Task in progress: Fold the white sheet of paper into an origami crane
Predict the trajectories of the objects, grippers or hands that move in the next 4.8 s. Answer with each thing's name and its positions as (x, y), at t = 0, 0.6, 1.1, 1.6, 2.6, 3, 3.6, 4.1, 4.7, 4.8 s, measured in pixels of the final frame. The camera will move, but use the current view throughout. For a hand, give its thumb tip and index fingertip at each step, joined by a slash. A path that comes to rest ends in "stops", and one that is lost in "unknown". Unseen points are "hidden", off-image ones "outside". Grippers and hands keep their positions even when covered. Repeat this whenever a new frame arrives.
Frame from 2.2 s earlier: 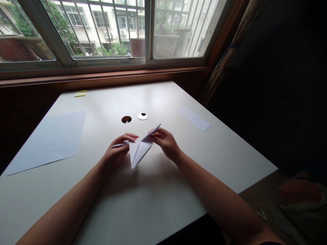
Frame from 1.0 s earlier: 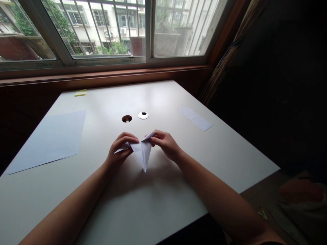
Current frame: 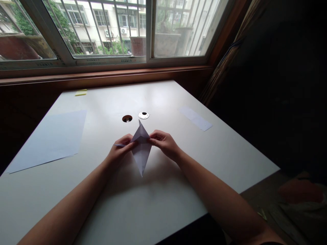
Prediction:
folded white origami paper: (141, 146) (143, 134) (138, 136) (140, 135) (139, 131) (141, 131) (143, 141) (147, 139) (142, 138) (142, 137)
left hand: (136, 143)/(135, 145) (140, 148)/(140, 141) (137, 141)/(137, 144) (131, 135)/(130, 134) (131, 135)/(128, 134) (132, 137)/(130, 135) (134, 142)/(133, 141) (138, 143)/(138, 139) (141, 148)/(135, 132) (141, 148)/(136, 134)
right hand: (148, 140)/(148, 140) (150, 136)/(149, 136) (143, 145)/(144, 146) (147, 141)/(149, 144) (149, 136)/(144, 133) (153, 132)/(149, 128) (148, 140)/(151, 130) (152, 135)/(154, 126) (148, 143)/(150, 128) (148, 143)/(149, 128)

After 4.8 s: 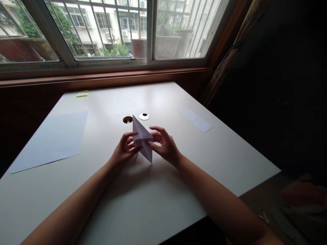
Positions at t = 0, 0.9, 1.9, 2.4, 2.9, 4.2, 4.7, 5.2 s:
folded white origami paper: (142, 138) (136, 135) (135, 139) (131, 138) (127, 136) (136, 143) stops
left hand: (141, 149)/(136, 136) (133, 139)/(133, 140) (136, 141)/(136, 140) (135, 141)/(135, 138) (130, 139)/(130, 136) (133, 143)/(130, 142) (133, 149)/(131, 150) (128, 143)/(124, 136)
right hand: (148, 145)/(150, 129) (147, 142)/(146, 142) (147, 144)/(144, 143) (148, 142)/(147, 135) (149, 141)/(148, 134) (149, 145)/(146, 137) (148, 146)/(142, 136) (151, 143)/(142, 143)

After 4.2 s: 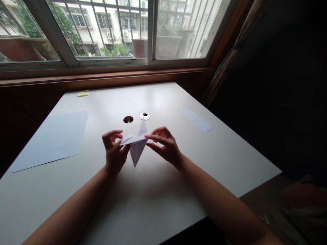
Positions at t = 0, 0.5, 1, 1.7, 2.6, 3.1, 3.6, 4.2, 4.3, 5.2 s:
folded white origami paper: (137, 143) (138, 145) (139, 143) (140, 142) (146, 148) (147, 143) (148, 145) (150, 145) (151, 146) (152, 147)
left hand: (134, 143)/(131, 142) (133, 149)/(132, 150) (129, 143)/(125, 136) (136, 146)/(138, 144) (140, 151)/(140, 142) (141, 150)/(137, 135) (144, 154)/(141, 134) (144, 155)/(152, 154) (144, 156)/(153, 154) (145, 158)/(154, 148)
right hand: (149, 145)/(146, 137) (149, 146)/(143, 136) (152, 143)/(143, 143) (149, 145)/(145, 137) (148, 145)/(148, 144) (149, 140)/(149, 136) (147, 141)/(146, 139) (150, 143)/(154, 142) (150, 143)/(155, 138) (156, 138)/(153, 137)

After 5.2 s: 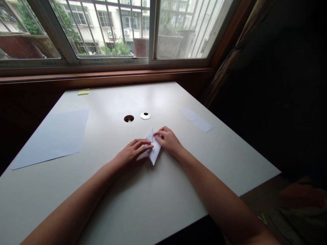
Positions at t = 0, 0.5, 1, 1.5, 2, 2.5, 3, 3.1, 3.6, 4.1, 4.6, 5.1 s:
folded white origami paper: (153, 146) (145, 144) (141, 147) (140, 146) (134, 141) (134, 141) (136, 146) (136, 148) (136, 154) (137, 150) (145, 158) (146, 153)
left hand: (146, 157)/(154, 147) (140, 145)/(142, 144) (137, 139)/(137, 139) (135, 143)/(141, 139) (139, 150)/(133, 135) (136, 137)/(127, 125) (139, 142)/(131, 124) (139, 142)/(132, 125) (138, 143)/(140, 143) (136, 148)/(138, 148) (136, 181)/(145, 166) (135, 156)/(140, 155)
right hand: (157, 137)/(153, 136) (151, 140)/(149, 139) (148, 150)/(145, 141) (150, 142)/(149, 142) (148, 143)/(147, 144) (146, 148)/(143, 140) (145, 153)/(143, 153) (145, 155)/(143, 156) (143, 160)/(139, 161) (142, 160)/(141, 160) (154, 168)/(152, 168) (154, 160)/(151, 159)

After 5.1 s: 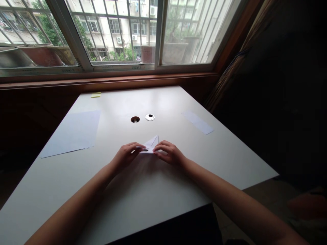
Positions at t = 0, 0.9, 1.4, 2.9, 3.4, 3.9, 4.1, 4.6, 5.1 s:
right hand: (156, 154)/(154, 153) (153, 149)/(149, 144) (155, 145)/(151, 143) (155, 157)/(154, 153) (156, 157)/(153, 154) (155, 155)/(153, 153) stops

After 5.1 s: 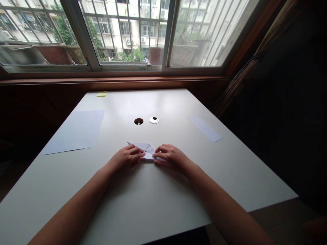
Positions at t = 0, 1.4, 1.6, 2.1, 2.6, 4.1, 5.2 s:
left hand: (141, 158)/(147, 155) (143, 157)/(144, 159) (143, 157)/(143, 159) (144, 157)/(143, 158) (143, 159)/(143, 161) (143, 157)/(141, 158) (122, 143)/(126, 140)
right hand: (156, 161)/(154, 157) (159, 157)/(159, 158) (156, 159)/(156, 158) (157, 155)/(156, 157) (160, 154)/(160, 156) (158, 157)/(157, 158) (160, 155)/(160, 157)

